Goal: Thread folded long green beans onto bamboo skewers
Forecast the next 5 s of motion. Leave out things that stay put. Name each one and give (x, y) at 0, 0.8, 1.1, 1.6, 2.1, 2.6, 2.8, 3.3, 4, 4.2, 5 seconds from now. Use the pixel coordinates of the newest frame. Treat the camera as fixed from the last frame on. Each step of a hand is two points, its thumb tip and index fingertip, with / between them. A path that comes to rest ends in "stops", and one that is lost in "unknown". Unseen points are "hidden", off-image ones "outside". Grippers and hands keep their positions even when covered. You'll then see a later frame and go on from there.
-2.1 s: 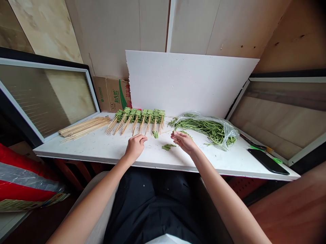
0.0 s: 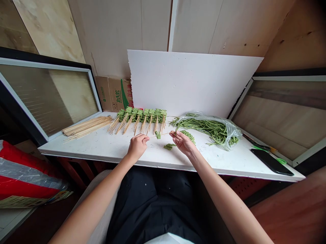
short green bean piece: (176, 131) (174, 133) (173, 134) (172, 133) (170, 132) (163, 137) (162, 137) (163, 139) (157, 134) (157, 135) (161, 135)
short green bean piece: hidden hidden hidden hidden hidden hidden hidden hidden hidden (174, 145) (178, 131)
right hand: (176, 131)/(175, 132) (175, 133)/(174, 133) (174, 132)/(173, 134) (173, 133)/(172, 133) (172, 134)/(170, 132) (165, 138)/(164, 137) (165, 138)/(164, 137) (164, 138)/(163, 138) (179, 141)/(176, 140) (175, 145)/(175, 145) (180, 133)/(178, 132)

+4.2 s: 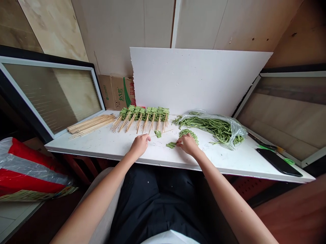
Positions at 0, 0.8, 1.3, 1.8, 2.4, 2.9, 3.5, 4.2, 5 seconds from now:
short green bean piece: (177, 144) (181, 129) (180, 129) (179, 129) (177, 131) (178, 130) (176, 131) (175, 132) (178, 130)
left hand: (146, 140)/(150, 141) (149, 139)/(153, 142) (150, 139)/(154, 142) (150, 140)/(154, 142) (146, 142)/(152, 143) (146, 142)/(152, 142) (145, 143)/(151, 143) (144, 143)/(150, 143) (153, 139)/(153, 139)
right hand: (178, 143)/(177, 144) (183, 131)/(181, 130) (181, 130)/(179, 129) (180, 130)/(178, 129) (179, 131)/(178, 132) (179, 130)/(177, 132) (177, 132)/(175, 133) (176, 133)/(174, 134) (179, 129)/(177, 132)

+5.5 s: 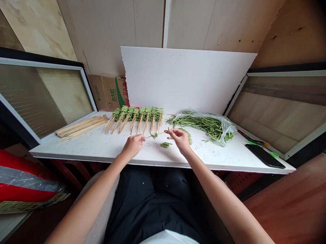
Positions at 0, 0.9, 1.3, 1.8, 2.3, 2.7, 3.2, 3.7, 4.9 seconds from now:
short green bean piece: (169, 130) (175, 129) (192, 133) (187, 135) hidden hidden hidden hidden hidden
short green bean piece: hidden hidden hidden hidden (168, 143) (170, 138) (167, 155) (166, 159) (175, 135)
right hand: (169, 131)/(167, 132) (175, 129)/(174, 129) (195, 133)/(193, 131) (191, 135)/(187, 133) (171, 143)/(168, 144) (173, 138)/(171, 139) (171, 133)/(171, 136) (165, 157)/(167, 153) (177, 129)/(175, 136)

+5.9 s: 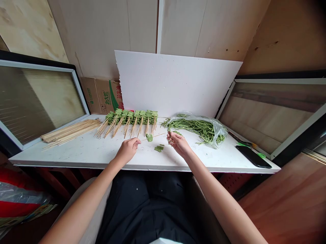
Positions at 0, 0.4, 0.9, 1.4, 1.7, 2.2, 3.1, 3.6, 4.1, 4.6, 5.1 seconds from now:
short green bean piece: (169, 132) (168, 134) (168, 133) (167, 133) (168, 132) (167, 132) (165, 133) (168, 132) (158, 136) stops
right hand: (171, 133)/(169, 134) (169, 134)/(168, 135) (168, 134)/(167, 135) (168, 133)/(167, 134) (169, 133)/(168, 133) (168, 134)/(168, 134) (165, 136)/(166, 134) (167, 134)/(168, 132) (159, 140)/(158, 140) (157, 142)/(157, 142) (157, 142)/(157, 141)

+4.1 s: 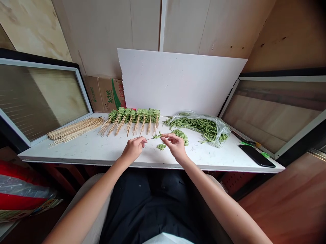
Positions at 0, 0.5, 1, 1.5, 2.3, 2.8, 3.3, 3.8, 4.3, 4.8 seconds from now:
short green bean piece: (160, 135) (159, 136) (159, 136) (162, 133) (170, 130) (170, 131) (169, 131) (167, 133) (161, 135) (155, 133)
right hand: (162, 138)/(161, 138) (160, 140)/(160, 140) (160, 140)/(160, 140) (163, 139)/(162, 136) (172, 132)/(170, 133) (172, 132)/(169, 133) (170, 133)/(168, 133) (168, 134)/(166, 135) (161, 138)/(159, 139) (167, 143)/(164, 143)

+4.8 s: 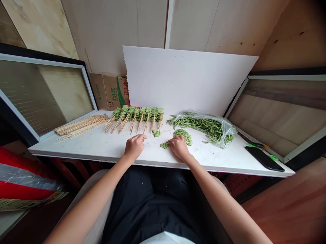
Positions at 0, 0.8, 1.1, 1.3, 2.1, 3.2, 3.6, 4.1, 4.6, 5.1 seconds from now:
short green bean piece: (168, 144) (174, 130) (176, 131) (176, 131) (175, 132) (165, 135) (160, 132) (162, 133) stops
short green bean piece: hidden hidden hidden hidden hidden hidden (166, 145) (172, 134) stops
right hand: (170, 142)/(168, 142) (175, 132)/(174, 133) (178, 131)/(176, 131) (178, 131)/(175, 131) (177, 131)/(174, 132) (167, 137)/(165, 137) (166, 143)/(166, 145) (171, 135)/(171, 134) (177, 131)/(174, 132) (176, 132)/(174, 132)

